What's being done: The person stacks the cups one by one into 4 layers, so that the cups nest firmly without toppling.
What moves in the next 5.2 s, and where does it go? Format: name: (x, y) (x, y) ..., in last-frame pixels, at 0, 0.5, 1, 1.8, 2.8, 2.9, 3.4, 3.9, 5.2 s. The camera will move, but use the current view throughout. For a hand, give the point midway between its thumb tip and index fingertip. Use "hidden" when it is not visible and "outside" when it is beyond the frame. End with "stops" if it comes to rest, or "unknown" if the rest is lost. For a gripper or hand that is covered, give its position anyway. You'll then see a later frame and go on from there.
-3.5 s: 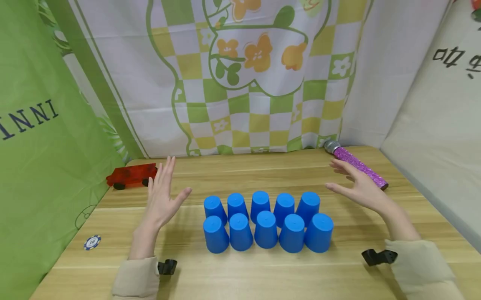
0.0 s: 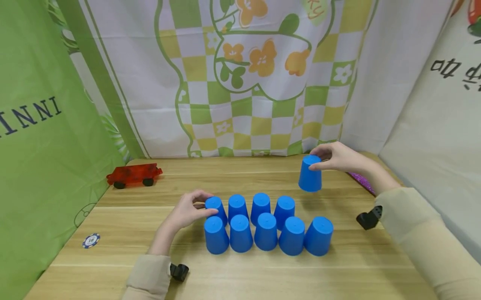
blue plastic cup: (310, 173) (291, 164) (279, 170) (273, 184) stops
blue plastic cup: (216, 208) (216, 209) (216, 208) (216, 209) (216, 209) (216, 209) (216, 209) (210, 208) (214, 172)
left hand: (220, 203) (220, 203) (220, 203) (219, 203) (220, 203) (220, 203) (220, 203) (214, 202) (219, 162)
right hand: (312, 162) (293, 152) (278, 160) (274, 176) (275, 177) (275, 176) (288, 169) (301, 170) (295, 195)

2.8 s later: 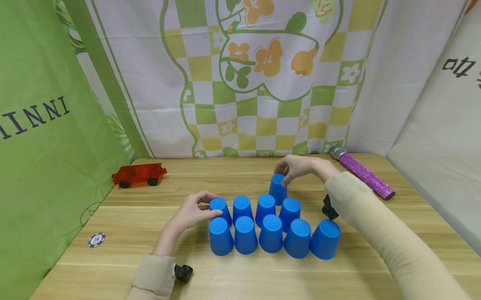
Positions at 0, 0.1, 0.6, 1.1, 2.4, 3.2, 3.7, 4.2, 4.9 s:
blue plastic cup: (220, 210) (220, 210) (220, 210) (215, 209) (219, 173) (240, 173) (252, 184) (256, 187) (259, 187)
left hand: (224, 204) (224, 204) (225, 204) (218, 203) (224, 162) (246, 162) (257, 172) (262, 179) (265, 180)
right hand: (280, 178) (281, 177) (294, 171) (307, 171) (302, 197) (294, 204) stops

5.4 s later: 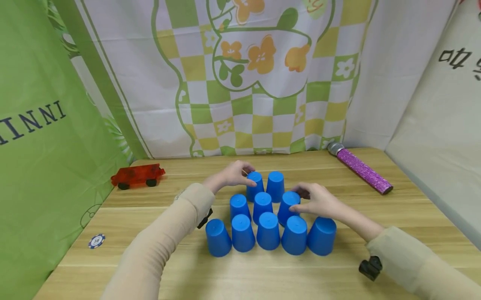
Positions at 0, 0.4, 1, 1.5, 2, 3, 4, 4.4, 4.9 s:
blue plastic cup: (289, 208) (297, 204) (314, 191) (314, 178) (302, 181) (296, 187) stops
blue plastic cup: (239, 207) (239, 207) (239, 207) (239, 207) (239, 207) (239, 207) (240, 207) (232, 207) (222, 197)
left hand: (259, 177) (251, 174) (226, 182) (212, 198) (206, 208) (235, 199) (242, 201) (234, 198) (223, 185)
right hand: (292, 200) (302, 196) (320, 180) (321, 168) (307, 170) (300, 178) (304, 176) (321, 173) (341, 181)

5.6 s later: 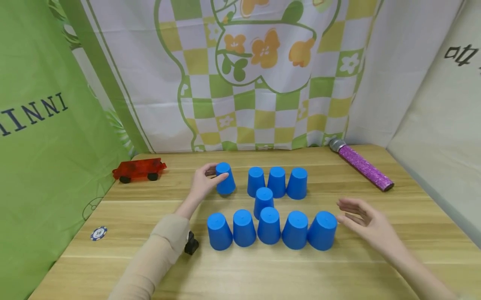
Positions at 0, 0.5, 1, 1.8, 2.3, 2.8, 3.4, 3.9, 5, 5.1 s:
blue plastic cup: (225, 178) (235, 183) stops
blue plastic cup: (322, 230) (322, 230) (322, 230) (322, 231) (322, 230) (326, 217) (325, 181) (304, 156) (290, 161) (290, 162)
left hand: (228, 169) (239, 173) (241, 174) (235, 177) (209, 185) (203, 203) (199, 206) (201, 206) (223, 219) (224, 219)
right hand: (341, 208) (332, 215) (328, 216) (327, 219) (327, 218) (332, 204) (332, 168) (309, 145) (294, 151) (295, 151)

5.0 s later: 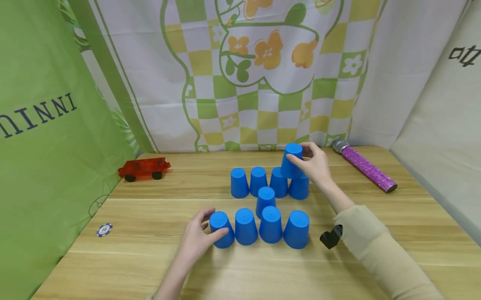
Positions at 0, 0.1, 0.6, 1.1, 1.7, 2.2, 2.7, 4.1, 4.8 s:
blue plastic cup: (222, 230) (221, 229) (222, 230) (215, 227) (207, 198) (218, 168) (234, 156) (247, 161) (247, 161)
left hand: (225, 217) (226, 217) (226, 220) (219, 214) (211, 186) (222, 156) (239, 146) (252, 152) (240, 158)
right hand: (296, 151) (297, 151) (296, 152) (308, 150) (327, 167) (315, 204) (306, 217) (300, 219) (306, 217)

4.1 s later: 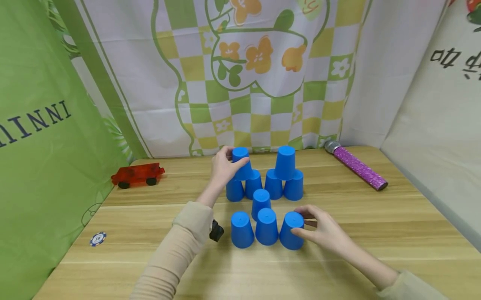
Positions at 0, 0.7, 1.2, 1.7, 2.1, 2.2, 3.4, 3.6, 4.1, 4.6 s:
blue plastic cup: (292, 230) (297, 229) (311, 204) (309, 148) (280, 134) (270, 134) (262, 161) stops
left hand: (245, 154) (234, 161) (224, 187) (231, 202) (244, 216) (245, 218) (247, 220) (247, 221) (247, 220) (242, 214)
right hand: (295, 219) (300, 217) (319, 191) (315, 137) (284, 123) (275, 124) (264, 150) (264, 150) (265, 150) (267, 143)

